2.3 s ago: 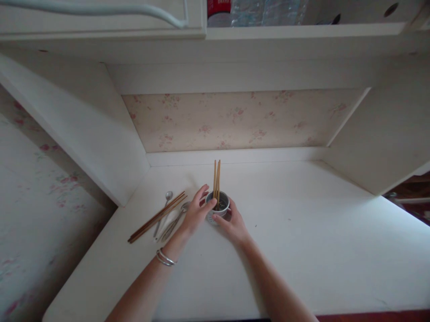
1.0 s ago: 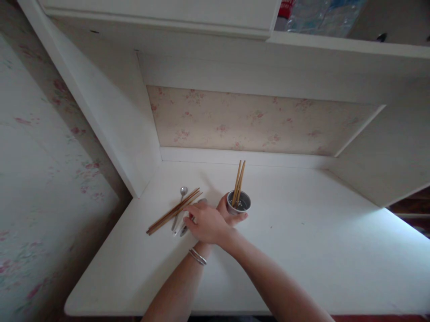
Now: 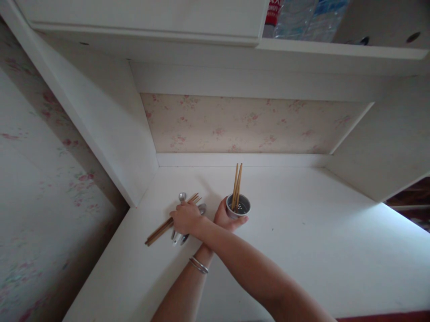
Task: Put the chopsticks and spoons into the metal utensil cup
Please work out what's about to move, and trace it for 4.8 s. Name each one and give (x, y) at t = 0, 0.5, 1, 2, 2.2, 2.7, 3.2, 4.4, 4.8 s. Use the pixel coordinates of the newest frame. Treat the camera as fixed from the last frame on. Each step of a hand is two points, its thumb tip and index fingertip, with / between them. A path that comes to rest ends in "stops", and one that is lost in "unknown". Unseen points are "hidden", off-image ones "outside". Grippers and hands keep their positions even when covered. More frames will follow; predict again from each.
wooden chopstick: (170, 221) (171, 221) (171, 222) (228, 184) (261, 170) (249, 179) (241, 186) hidden hidden
right hand: (173, 224)/(175, 221) (173, 224)/(175, 221) (174, 220)/(173, 219) (227, 196)/(235, 175) (261, 175)/(260, 170) (250, 183)/(247, 183) (244, 192)/(240, 192) (238, 218)/(242, 197) (238, 219)/(242, 199)

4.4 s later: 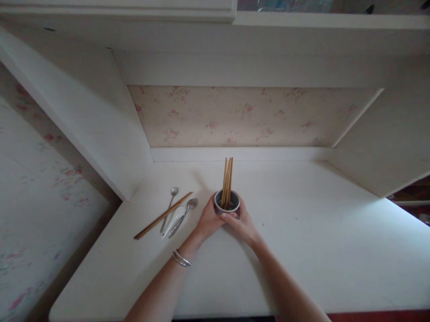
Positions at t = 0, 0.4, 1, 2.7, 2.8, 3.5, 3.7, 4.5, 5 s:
wooden chopstick: (163, 215) (163, 215) (166, 212) (223, 178) (223, 178) (225, 183) (225, 182) hidden hidden
left hand: (236, 216)/(226, 194) (228, 219)/(220, 196) (168, 212)/(166, 215) (226, 184)/(226, 184) (226, 184)/(225, 184) (225, 188)/(225, 187) (231, 206)/(222, 187) (234, 216)/(226, 194) (228, 213)/(218, 195)

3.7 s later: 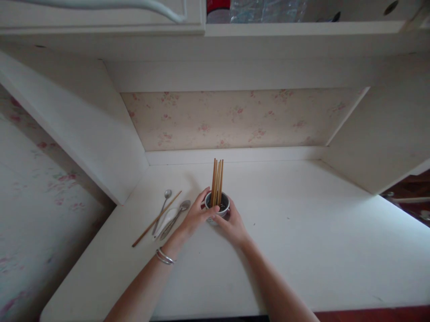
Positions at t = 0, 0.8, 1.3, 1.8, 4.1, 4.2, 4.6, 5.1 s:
wooden chopstick: (157, 218) (157, 218) (157, 218) (156, 219) (199, 183) (221, 177) (231, 176) (221, 185)
left hand: (218, 206)/(212, 189) (221, 216)/(215, 195) (217, 213)/(208, 196) (220, 218)/(215, 195) unknown
right hand: (213, 215)/(218, 195) (220, 216)/(230, 194) (164, 216)/(163, 214) (156, 209)/(164, 209) (194, 189)/(204, 175) (218, 180)/(220, 173) (230, 175)/(229, 177) (220, 188)/(218, 189)

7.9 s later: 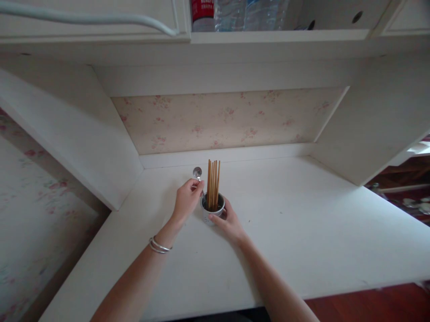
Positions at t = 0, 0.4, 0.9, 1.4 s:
left hand: (205, 182)/(203, 187) (206, 189)/(205, 194) stops

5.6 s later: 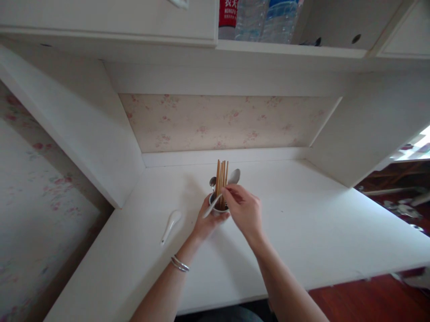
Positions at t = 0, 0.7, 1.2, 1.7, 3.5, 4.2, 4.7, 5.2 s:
large metal spoon: (223, 191) (234, 189) (229, 191) stops
white ceramic spoon: (172, 224) (172, 224) (172, 224) (172, 224) (174, 221) (213, 190) (218, 199) (279, 177)
left hand: (230, 213)/(220, 194) (230, 213)/(219, 194) (230, 213)/(218, 194) (231, 214)/(219, 194) (175, 224)/(169, 226) (216, 184)/(215, 191) (221, 196)/(220, 197) (207, 199)/(206, 197)
right hand: (225, 189)/(222, 190) (235, 188)/(231, 187) (228, 196)/(224, 196) (232, 214)/(231, 208) unknown

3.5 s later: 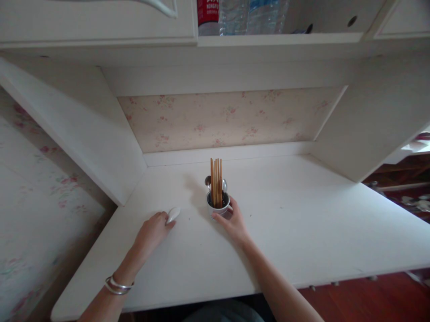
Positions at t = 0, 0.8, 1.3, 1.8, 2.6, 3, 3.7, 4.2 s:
metal utensil cup: hidden (219, 205) (221, 205) (222, 203) (279, 180) stops
white ceramic spoon: (171, 217) (210, 187) (216, 196) (278, 173) stops
left hand: (172, 220)/(168, 222) (209, 181)/(209, 188) (215, 193)/(215, 194) (202, 196)/(202, 194) (207, 206)/(207, 204) stops

